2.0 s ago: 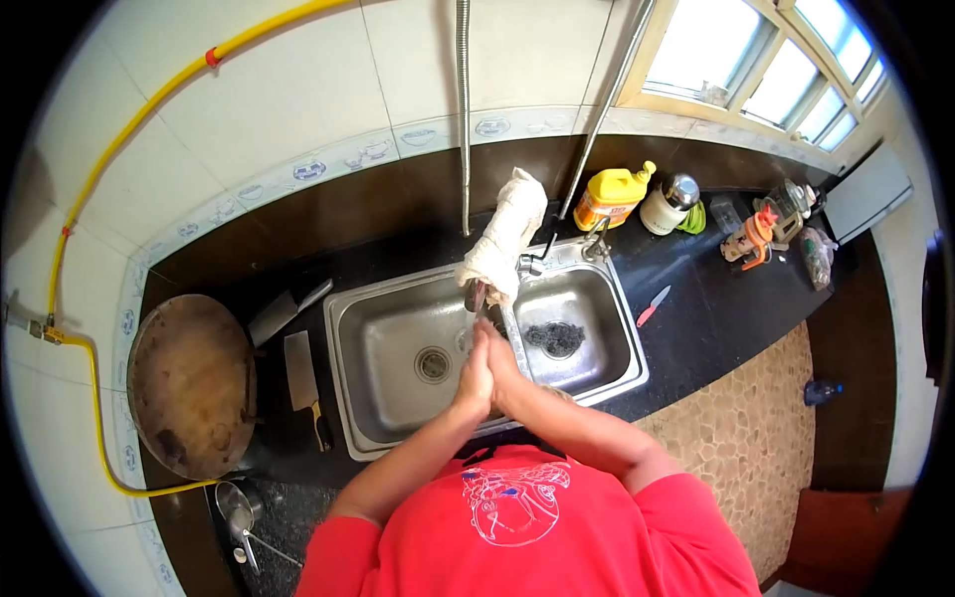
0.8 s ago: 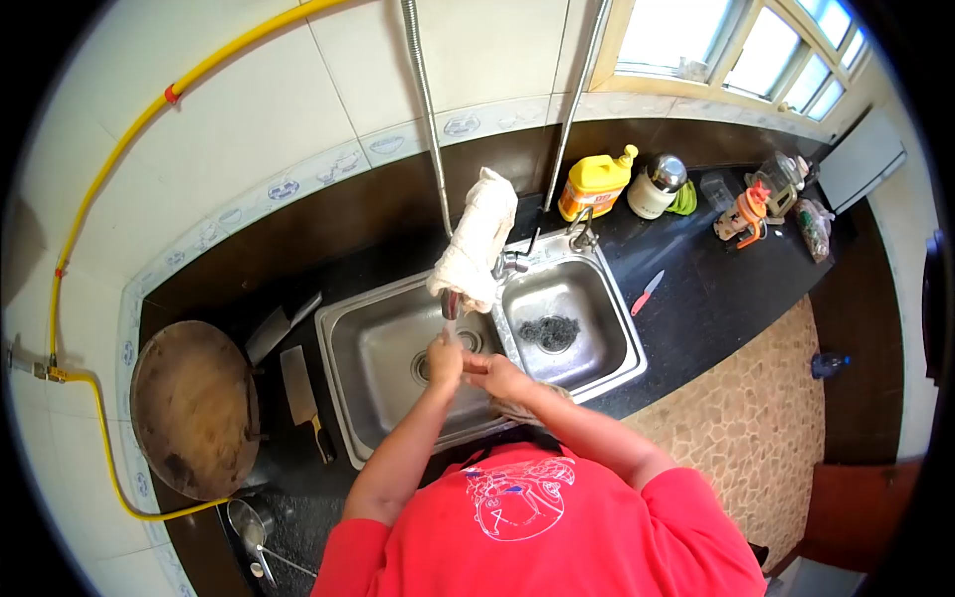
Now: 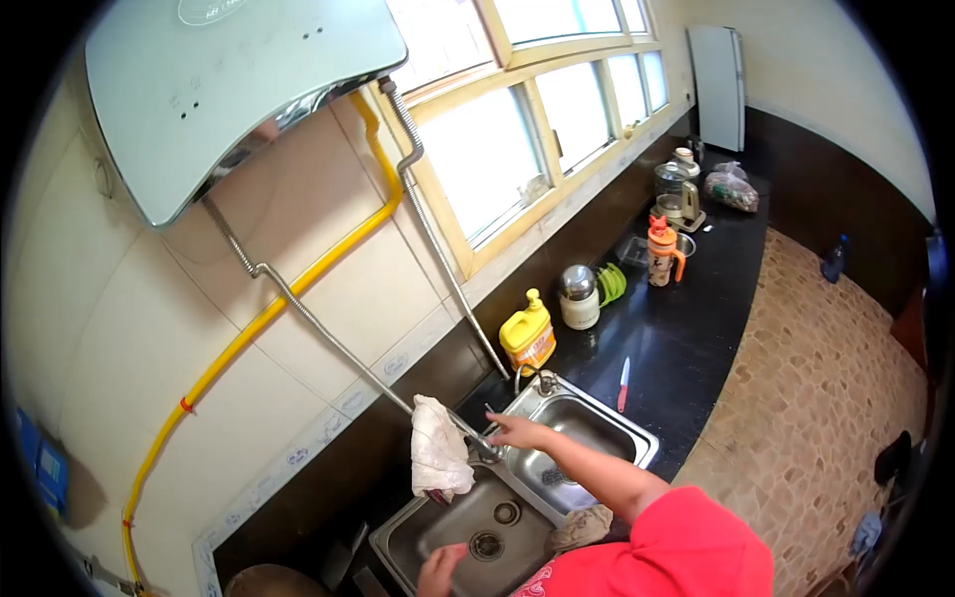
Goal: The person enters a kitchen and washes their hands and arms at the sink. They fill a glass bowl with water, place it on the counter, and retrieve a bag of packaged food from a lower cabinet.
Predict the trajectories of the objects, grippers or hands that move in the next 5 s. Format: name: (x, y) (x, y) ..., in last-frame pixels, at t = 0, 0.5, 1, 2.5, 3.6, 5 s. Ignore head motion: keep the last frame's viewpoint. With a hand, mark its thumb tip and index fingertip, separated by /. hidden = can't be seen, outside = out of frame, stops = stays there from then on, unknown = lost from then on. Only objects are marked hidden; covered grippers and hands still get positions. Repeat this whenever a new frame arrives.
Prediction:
left hand: (457, 552)/(467, 552) (564, 561)/(554, 554) (803, 469)/(792, 461) unknown
right hand: (489, 443)/(490, 415) (706, 472)/(703, 472) outside unknown

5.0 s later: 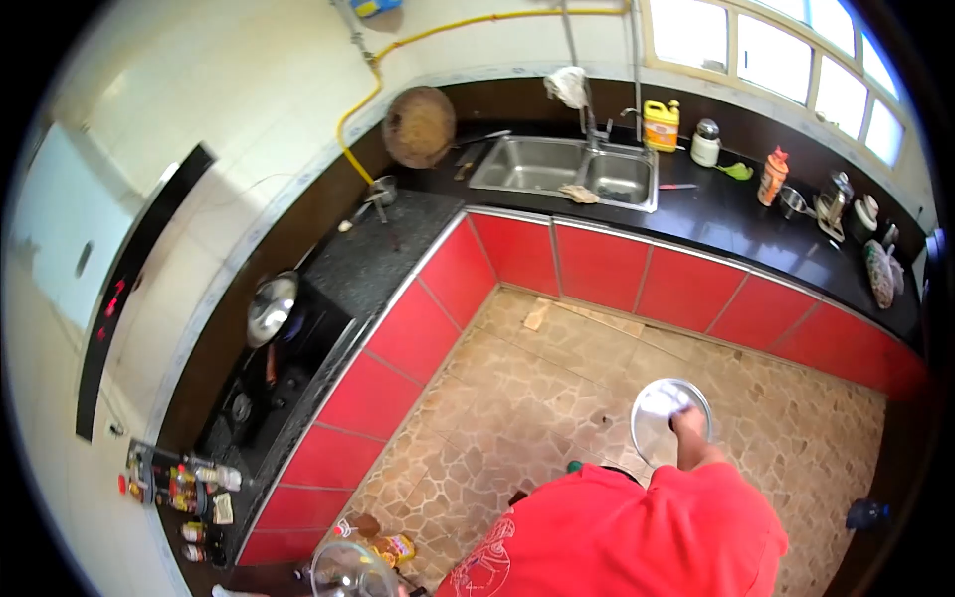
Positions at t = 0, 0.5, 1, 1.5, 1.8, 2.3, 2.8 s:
clear glass bowl: (354, 573) (422, 346) (503, 179) (540, 155) (537, 156) (547, 146) (550, 141)
glass lid with black knob: (671, 422) (654, 248) (659, 198) (657, 189) (646, 176) (642, 163) (642, 163)
left hand: (394, 571)/(403, 567) (432, 372)/(435, 374) (502, 189)/(488, 200) (531, 161)/(522, 167) (520, 160)/(510, 166) (519, 148)/(517, 152) (524, 149)/(525, 151)
right hand: (678, 415)/(682, 411) (655, 246)/(661, 239) (660, 199)/(665, 195) (660, 194)/(664, 190) (645, 180)/(656, 173) (604, 125)/(607, 122) (556, 149)/(573, 156)

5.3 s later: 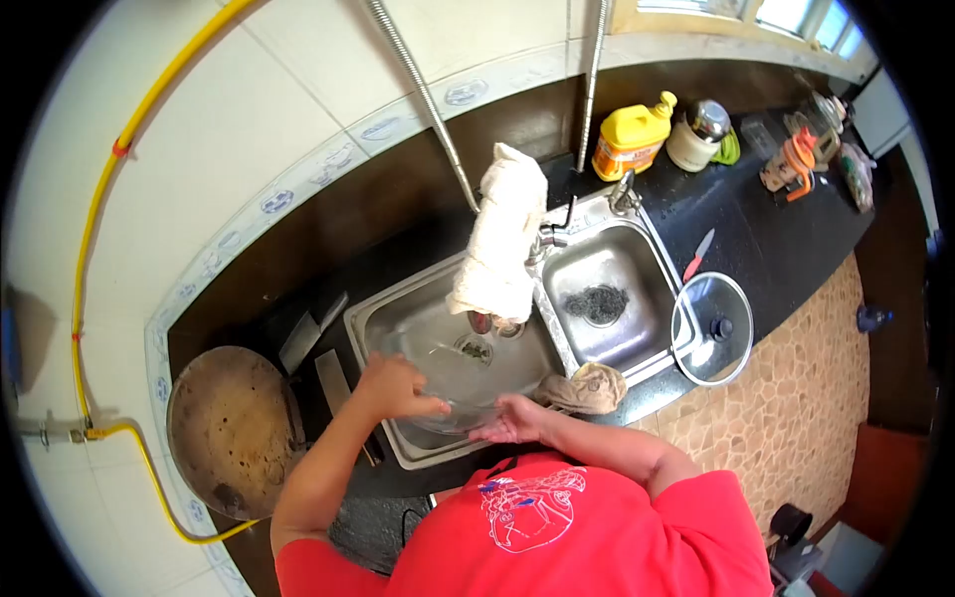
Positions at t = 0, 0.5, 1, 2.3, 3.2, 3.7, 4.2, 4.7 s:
clear glass bowl: (445, 373) (461, 371) (483, 359) (490, 363) (494, 371) (510, 367) (531, 355) (550, 355)
faucet spout wrapped in white cloth: (500, 242) (500, 242) (500, 242) (500, 242) (500, 242) (500, 242) (509, 224) (550, 211)
left hand: (443, 413)/(409, 397) (461, 442)/(423, 418) (451, 409)/(445, 394) (466, 429)/(449, 400) (470, 432)/(456, 407) (485, 415)/(470, 386) (505, 407)/(488, 377) (523, 407)/(513, 379)
right hand: (494, 402)/(473, 416) (508, 409)/(488, 415) (540, 391)/(552, 354) (595, 403)/(599, 393) (598, 403)/(602, 392) (582, 372)/(585, 351) (495, 355)/(477, 326) (564, 354)/(554, 336)

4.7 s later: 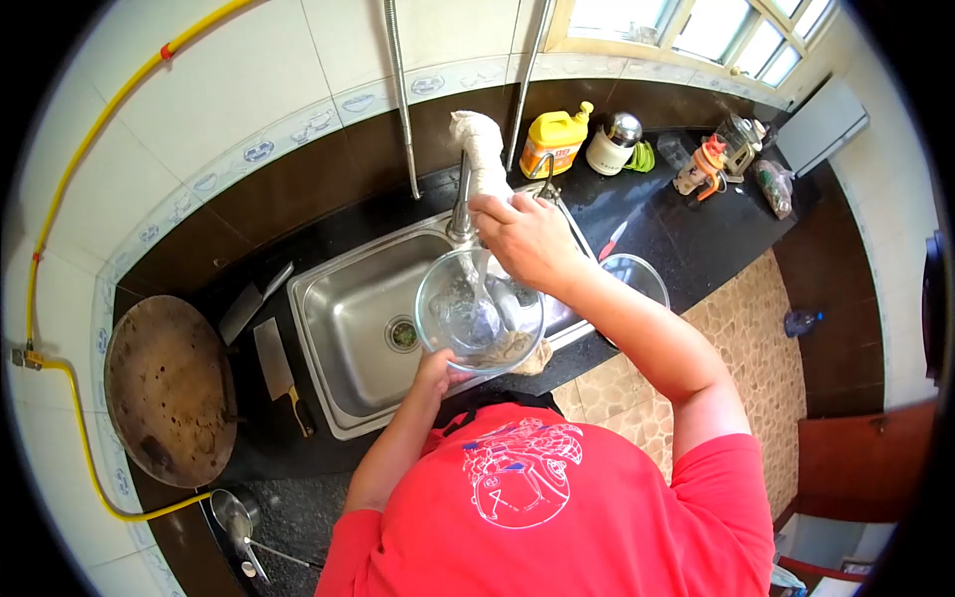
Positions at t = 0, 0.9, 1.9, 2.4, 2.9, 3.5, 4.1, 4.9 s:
right hand: (494, 240)/(486, 223) (569, 374)/(569, 350) stops

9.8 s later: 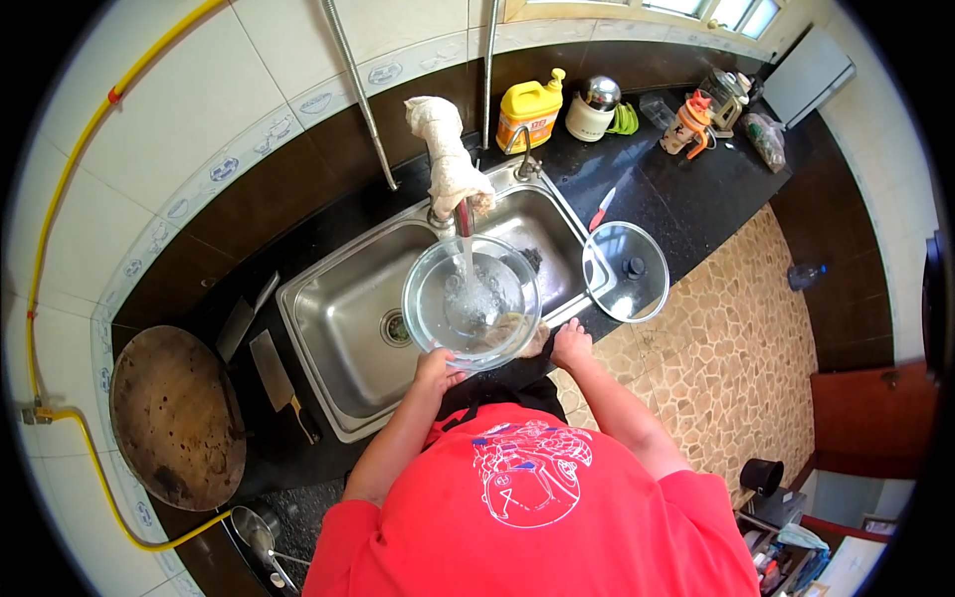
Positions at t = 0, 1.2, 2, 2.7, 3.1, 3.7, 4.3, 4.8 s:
clear glass bowl: (472, 303) (470, 303) (472, 303) (472, 303) (471, 304) (470, 304) (463, 324) (403, 510)
left hand: (451, 357)/(436, 341) (450, 355)/(449, 346) (450, 354)/(451, 347) (452, 356)/(444, 345) (452, 353)/(449, 339) (450, 356)/(436, 340) (457, 384)/(436, 365) (443, 551)/(415, 541)
right hand: (559, 347)/(570, 326) (560, 347)/(569, 328) (560, 349)/(569, 327) (561, 349)/(571, 326) (522, 235)/(525, 224) (477, 189)/(475, 183) (522, 311)/(516, 303) (425, 463)/(437, 452)

